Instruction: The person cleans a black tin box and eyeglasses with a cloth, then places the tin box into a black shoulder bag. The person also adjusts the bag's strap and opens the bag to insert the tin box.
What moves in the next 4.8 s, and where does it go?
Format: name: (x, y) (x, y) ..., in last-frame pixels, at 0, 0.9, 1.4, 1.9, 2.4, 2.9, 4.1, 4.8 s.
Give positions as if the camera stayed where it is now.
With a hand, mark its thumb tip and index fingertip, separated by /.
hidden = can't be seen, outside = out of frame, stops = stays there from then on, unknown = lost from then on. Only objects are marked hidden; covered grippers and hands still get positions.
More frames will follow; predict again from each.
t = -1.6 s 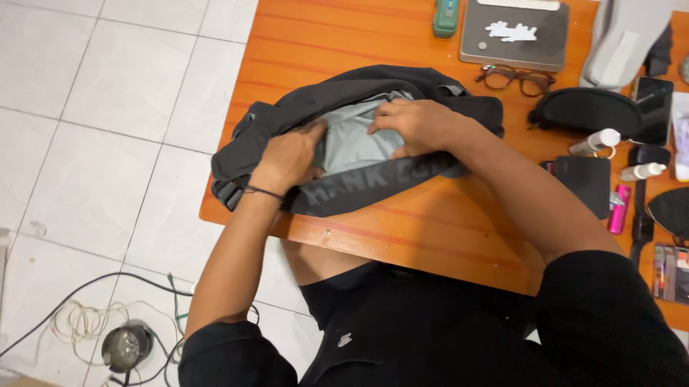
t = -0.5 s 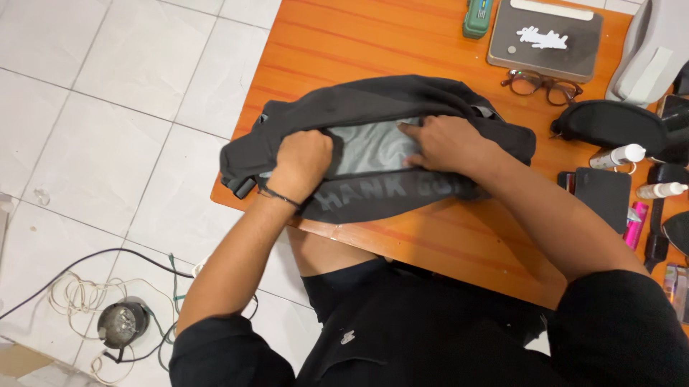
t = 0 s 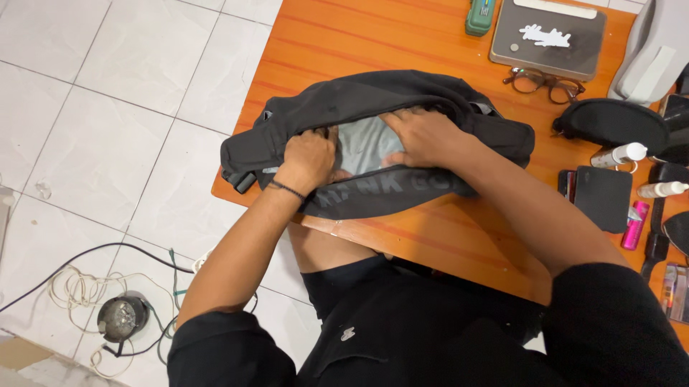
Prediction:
black shoulder bag with gray lining: (375, 144) (379, 152) (376, 150) (388, 158) (397, 142) stops
tablet in a black and pink flip case: (548, 37) (548, 37) (548, 37) (548, 37) (543, 38) (532, 40) (564, 127) (562, 135)
left hand: (338, 170)/(329, 123) (356, 222)/(349, 209) (396, 197)/(369, 181) (468, 108)/(456, 102) (493, 36)/(483, 50) (503, 45)/(486, 49) (533, 128)/(538, 113) (530, 144)/(532, 123)
right hand: (390, 160)/(386, 112) (435, 182)/(437, 168) (431, 162)/(427, 151) (628, 85)/(619, 76) (599, 40)/(604, 41) (573, 45)/(586, 39) outside unknown

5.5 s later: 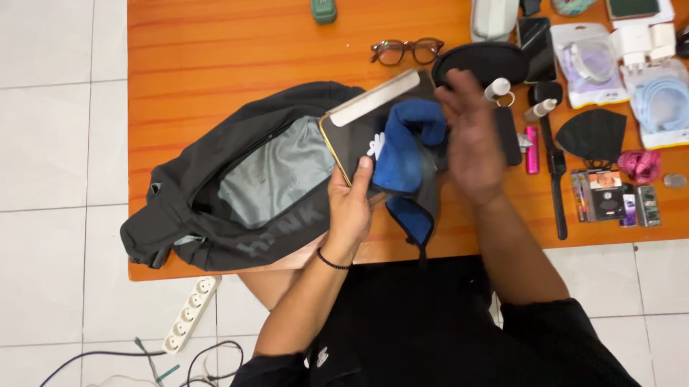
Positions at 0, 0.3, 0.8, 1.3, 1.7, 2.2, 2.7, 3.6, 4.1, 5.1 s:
tablet in a black and pink flip case: (382, 134) (380, 134) (395, 132) (391, 130) (374, 143) (373, 141) (377, 144) (366, 146) (365, 148) (385, 146)
blue and gray cleaning cloth: (411, 161) (412, 159) (403, 178) (371, 153) (407, 150) (416, 175) (392, 221) (384, 236) (381, 231) (376, 162)
left hand: (365, 163)/(365, 147) (361, 163)/(363, 146) (358, 172)/(373, 158) (353, 176)/(363, 152) (341, 177)/(355, 163) (344, 170)/(354, 153) (333, 157)/(332, 129) (316, 156)/(330, 143) (317, 158)/(328, 145) (367, 181)/(352, 153)
right hand: (464, 137)/(450, 87) (427, 192)/(446, 107) (396, 181)/(388, 160) (380, 163)/(372, 142) (398, 137)/(390, 113) (409, 139)/(407, 108) (385, 206)/(373, 180) (389, 216)/(376, 192) (391, 213)/(379, 186) (389, 160)/(367, 131)

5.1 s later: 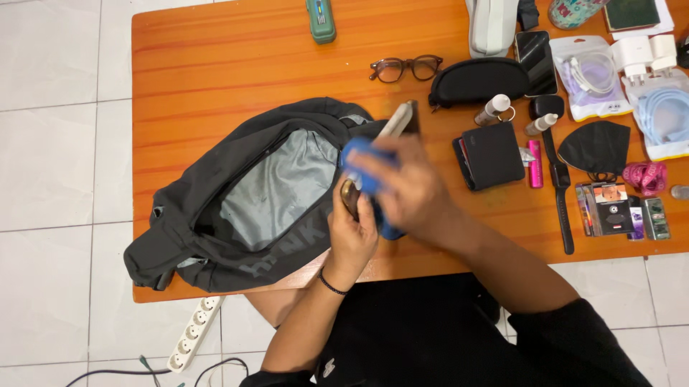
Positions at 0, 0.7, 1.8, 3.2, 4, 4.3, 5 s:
tablet in a black and pink flip case: (382, 161) (416, 197) (329, 175) (342, 180) (344, 167) (340, 173) (345, 183)
blue and gray cleaning cloth: (372, 177) (503, 131) (393, 178) (386, 195) (378, 227) (398, 209) (419, 150)
left hand: (365, 195)/(350, 167) (396, 258)/(410, 236) (298, 204)/(296, 180) (300, 203)/(308, 192) (302, 193)/(309, 194) (296, 198)/(304, 198) (277, 212)/(286, 207)
right hand: (385, 176)/(363, 148) (511, 129)/(492, 110) (397, 185)/(391, 145) (377, 194)/(363, 162) (375, 231)/(361, 193) (396, 190)/(383, 156) (412, 142)/(417, 110)

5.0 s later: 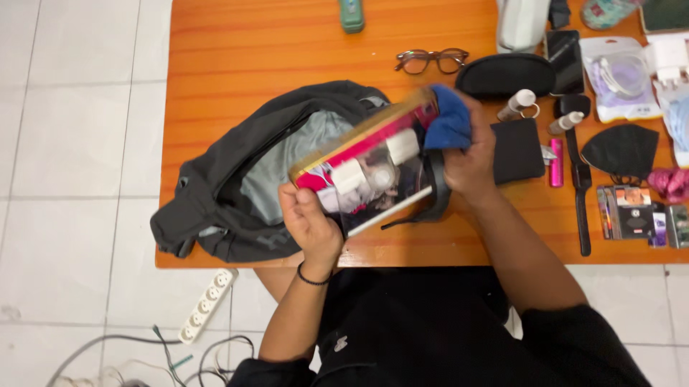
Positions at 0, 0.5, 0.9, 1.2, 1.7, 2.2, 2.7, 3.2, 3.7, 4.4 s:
tablet in a black and pink flip case: (369, 167) (362, 167) (334, 149) (370, 121) (360, 157) (365, 177) (346, 177) (336, 158) (337, 162) (350, 141)
blue and gray cleaning cloth: (444, 140) (429, 154) (409, 177) (432, 166) (371, 209) (356, 160) (362, 139) (367, 201) (398, 149) (404, 221)
left hand: (303, 189)/(311, 187) (300, 176)/(306, 173) (265, 175)/(275, 166) (306, 172)/(306, 145) (329, 199)/(341, 160) (343, 212)/(332, 159) (337, 217)/(320, 166) (320, 199)/(311, 159) (311, 200)/(303, 158) (343, 203)/(326, 140)
right hand: (437, 132)/(444, 100) (432, 133)/(427, 123) (413, 156)/(407, 135) (440, 144)/(442, 126) (373, 230)/(359, 211) (345, 184)/(343, 129) (354, 160)/(354, 104) (345, 249)/(329, 207) (394, 144)/(388, 100) (350, 241)/(366, 125)

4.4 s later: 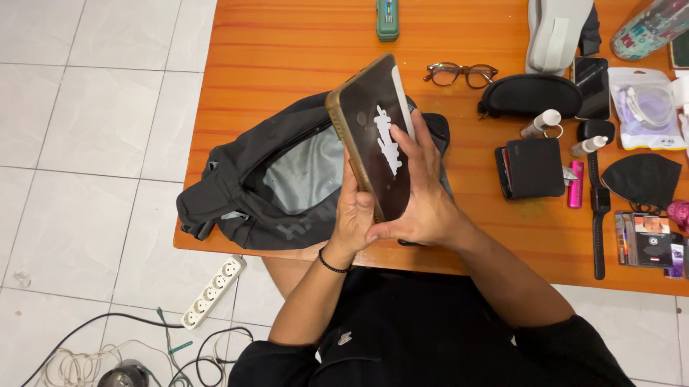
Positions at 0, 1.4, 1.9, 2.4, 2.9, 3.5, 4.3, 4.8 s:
tablet in a black and pink flip case: (377, 142) (369, 129) (381, 112) (364, 170) (309, 141) (339, 150) (354, 157) (357, 159)
blue and gray cleaning cloth: (444, 199) (444, 199) (444, 199) (444, 199) (444, 199) (429, 176) (396, 177) (388, 168)
left hand: (364, 200)/(351, 139) (315, 176)/(329, 132) (362, 175)/(325, 139) (286, 160)/(317, 154) (249, 175)/(256, 147) (284, 164)/(302, 154) (307, 174)/(322, 169) (309, 173)/(322, 169)
right hand: (365, 240)/(394, 128) (464, 166)/(422, 134) (475, 127)/(438, 104) (421, 113)/(396, 115) (416, 180)/(431, 152) (487, 166)/(498, 157) (398, 170)/(395, 155) (403, 181)/(395, 164)

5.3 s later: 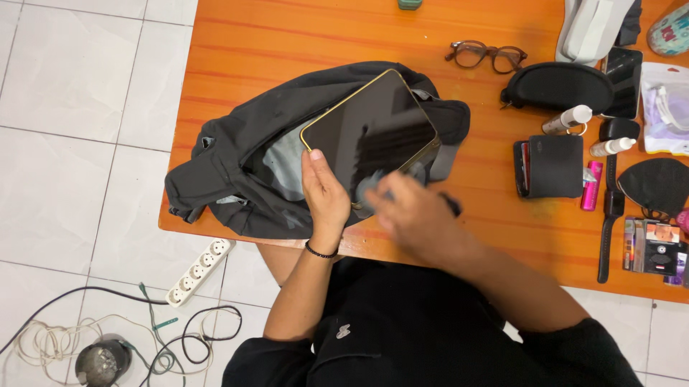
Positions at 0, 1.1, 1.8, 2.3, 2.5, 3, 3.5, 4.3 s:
blue and gray cleaning cloth: (398, 193) (422, 172) (392, 182) (386, 180) (408, 170) (396, 196) (385, 183) (380, 140)
right hand: (383, 212)/(372, 191) (413, 164)/(405, 137) (382, 200)/(367, 173) (383, 197)/(369, 174) (402, 184)/(387, 160) (387, 207)/(369, 184) (390, 200)/(373, 180) (366, 143)/(349, 117)

